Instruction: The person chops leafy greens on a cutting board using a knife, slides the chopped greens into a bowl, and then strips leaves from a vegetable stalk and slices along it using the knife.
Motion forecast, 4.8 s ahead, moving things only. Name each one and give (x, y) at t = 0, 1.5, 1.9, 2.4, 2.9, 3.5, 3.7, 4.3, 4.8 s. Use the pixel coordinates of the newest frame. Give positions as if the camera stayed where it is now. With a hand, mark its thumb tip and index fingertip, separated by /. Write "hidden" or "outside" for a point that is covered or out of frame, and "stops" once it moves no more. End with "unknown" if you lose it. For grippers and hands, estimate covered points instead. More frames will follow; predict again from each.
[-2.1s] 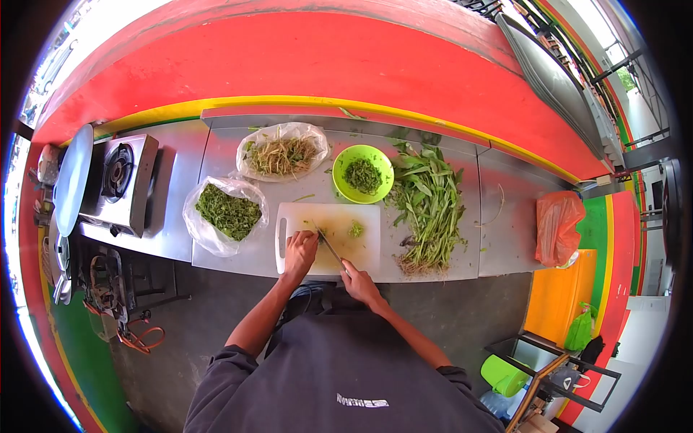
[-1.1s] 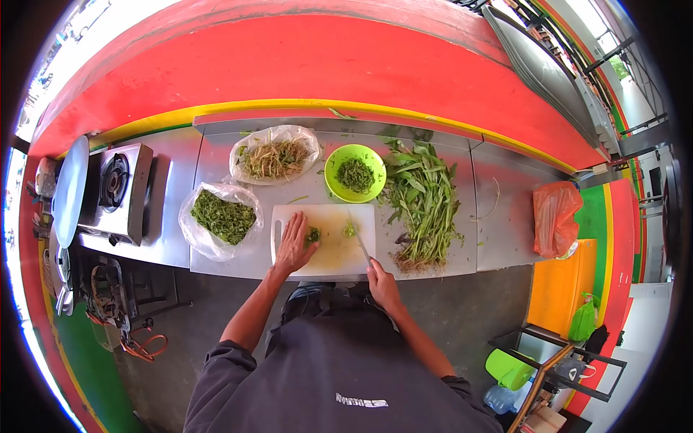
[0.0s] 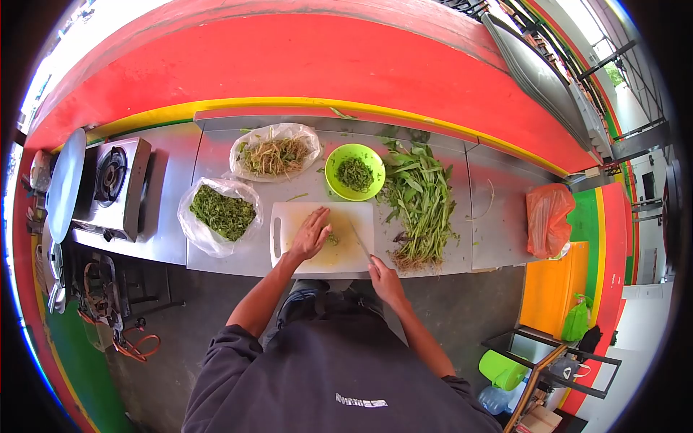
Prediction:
kitchen knife: (363, 246) (344, 257) (334, 250) (333, 247) (332, 251) (338, 248) (343, 241) (385, 186) (386, 215)
small heap of chopped greens: (330, 237) (323, 240) (321, 237) (317, 236) (320, 232) (324, 233) (329, 229) (365, 173) hidden
left hand: (330, 225)/(327, 207) (331, 245)/(325, 215) (327, 244)/(323, 216) (316, 246)/(315, 219) (318, 238)/(318, 222) (321, 237)/(320, 227) (327, 233)/(326, 222) (359, 178)/(358, 163) (282, 237)/(265, 237)
right hand: (370, 263)/(372, 254) (344, 280)/(348, 273) (336, 272)/(341, 266) (340, 269)/(344, 262) (338, 269)/(339, 262) (348, 264)/(345, 260) (356, 260)/(351, 259) (392, 200)/(392, 193) (391, 240)/(386, 238)

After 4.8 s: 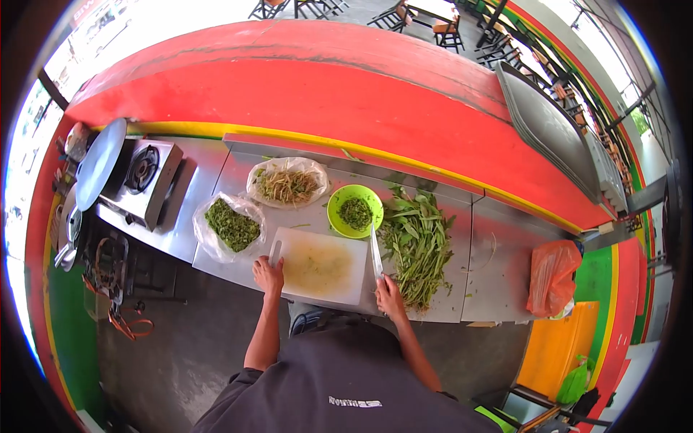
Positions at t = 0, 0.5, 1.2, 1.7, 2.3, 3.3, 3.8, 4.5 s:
kitchen knife: (376, 254) (369, 262) (369, 253) (354, 230) (326, 229) (379, 231) (384, 249) (418, 266)
white cutting board: (317, 266) (316, 267) (317, 257) (315, 230) (306, 237) (302, 257) (305, 272) (311, 268)
left hand: (281, 258)/(266, 255) (271, 258)/(268, 263) (267, 250)/(276, 259) (275, 216)/(282, 228) (269, 225)/(276, 237) (251, 250)/(259, 260) (262, 254)/(266, 267) (272, 253)/(266, 254)
right hand: (377, 278)/(374, 276) (375, 285)/(373, 280) (383, 275)/(387, 273) (371, 248)/(375, 243) (344, 244)/(349, 242) (378, 254)/(378, 260) (380, 270)/(378, 279) (404, 281)/(410, 290)

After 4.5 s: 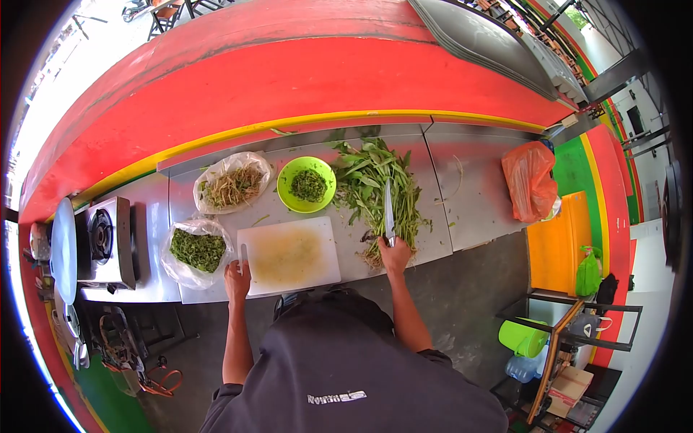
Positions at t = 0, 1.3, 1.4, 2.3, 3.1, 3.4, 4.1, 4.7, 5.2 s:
kitchen knife: (389, 214) (466, 203) (481, 202) (463, 229) (324, 245) (313, 254) (299, 251) (311, 267) (310, 272)
leafy vegetable stalk: hidden (429, 188) (439, 188) (419, 221) (277, 265) (271, 266) (254, 263) (241, 269) (257, 273)
left hand: (245, 259)/(240, 261) (333, 250)/(332, 242) (337, 249)/(337, 240) (371, 244)/(378, 241) (269, 256)/(276, 253) (268, 259)/(276, 255) (259, 258)/(262, 255) (250, 271)/(253, 271) (283, 278)/(278, 271)
right hand: (380, 234)/(390, 241) (434, 224)/(432, 225) (444, 227)/(443, 226) (437, 266)/(433, 261) (333, 287)/(337, 281) (311, 290)/(316, 285) (306, 277)/(314, 272) (323, 290)/(327, 281) (321, 290)/(325, 285)

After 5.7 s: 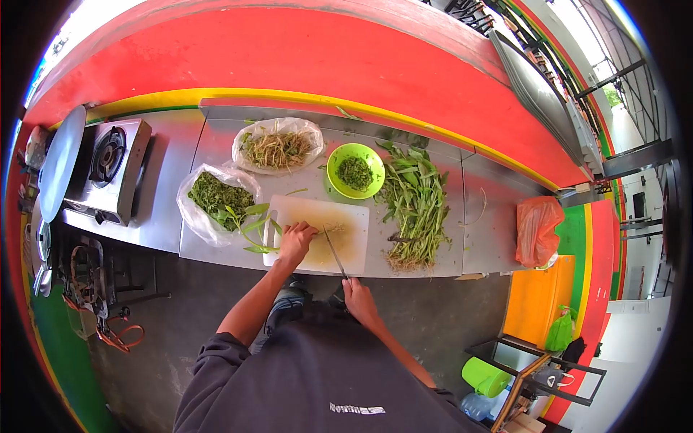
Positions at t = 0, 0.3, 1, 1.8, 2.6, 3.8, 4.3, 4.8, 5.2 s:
kitchen knife: (336, 255) (329, 242) (343, 244) (344, 248) (363, 243) (346, 250) (331, 257) stops
leafy vegetable stalk: (277, 242) (273, 245) (276, 245) (276, 245) (277, 244) (304, 214) (310, 208) (313, 204) (314, 203)
root end of the stalk: (336, 228) (336, 228) (325, 212) hidden hidden hidden hidden hidden hidden
left hand: (314, 234)/(316, 230) (314, 236)/(317, 232) (321, 216)/(318, 212) (296, 185)/(293, 186) (318, 237)/(320, 244) (324, 250)/(316, 245) (310, 250)/(308, 247) stops
right hand: (344, 278)/(348, 279) (334, 259)/(342, 264) (349, 268)/(352, 273) (351, 268)/(353, 275) (366, 268)/(362, 271) (353, 275)/(351, 279) (344, 278)/(339, 288) (340, 274)/(335, 287) (341, 273)/(336, 287)

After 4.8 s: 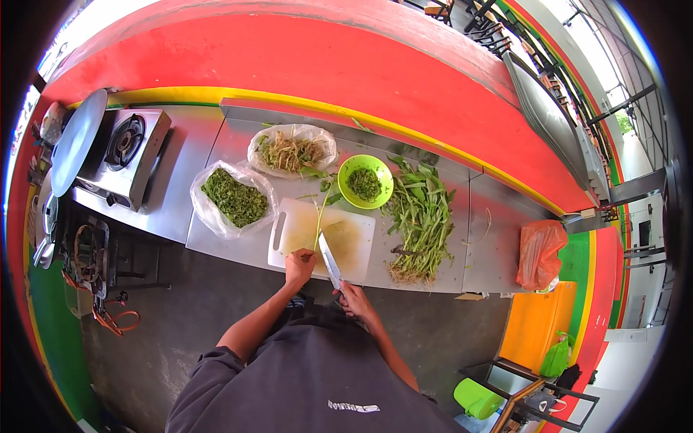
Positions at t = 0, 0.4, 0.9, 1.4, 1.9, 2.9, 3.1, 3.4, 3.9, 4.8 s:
leafy vegetable stalk: (322, 210) (323, 209) (309, 212) (309, 212) (309, 212) (309, 214) (310, 213) (309, 213) (316, 210) (308, 217)
left hand: (315, 252)/(312, 250) (313, 253)/(312, 252) (311, 253)/(311, 253) (309, 253)/(310, 253) (307, 252)/(309, 254) (301, 256)/(299, 258) (302, 257)/(300, 260) (302, 257)/(300, 259) (299, 256)/(301, 257) (293, 266)/(287, 266)

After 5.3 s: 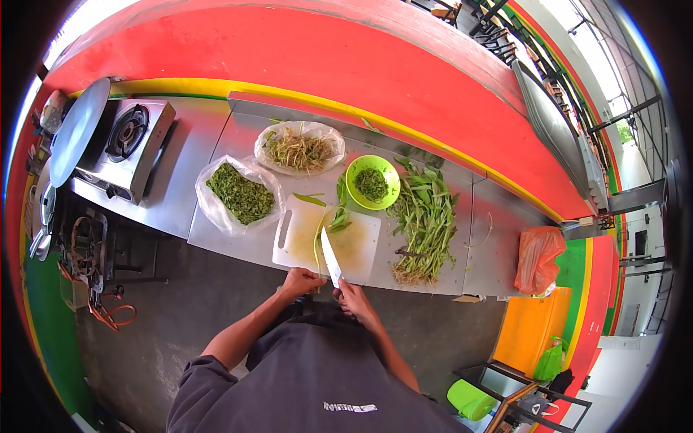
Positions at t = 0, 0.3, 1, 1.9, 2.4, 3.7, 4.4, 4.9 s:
left hand: (325, 278)/(317, 281) (329, 279)/(320, 281) (315, 279)/(311, 280) (315, 267)/(306, 265) (319, 258)/(311, 258) (316, 244)/(310, 247) (313, 250)/(309, 256) (309, 250)/(310, 256)

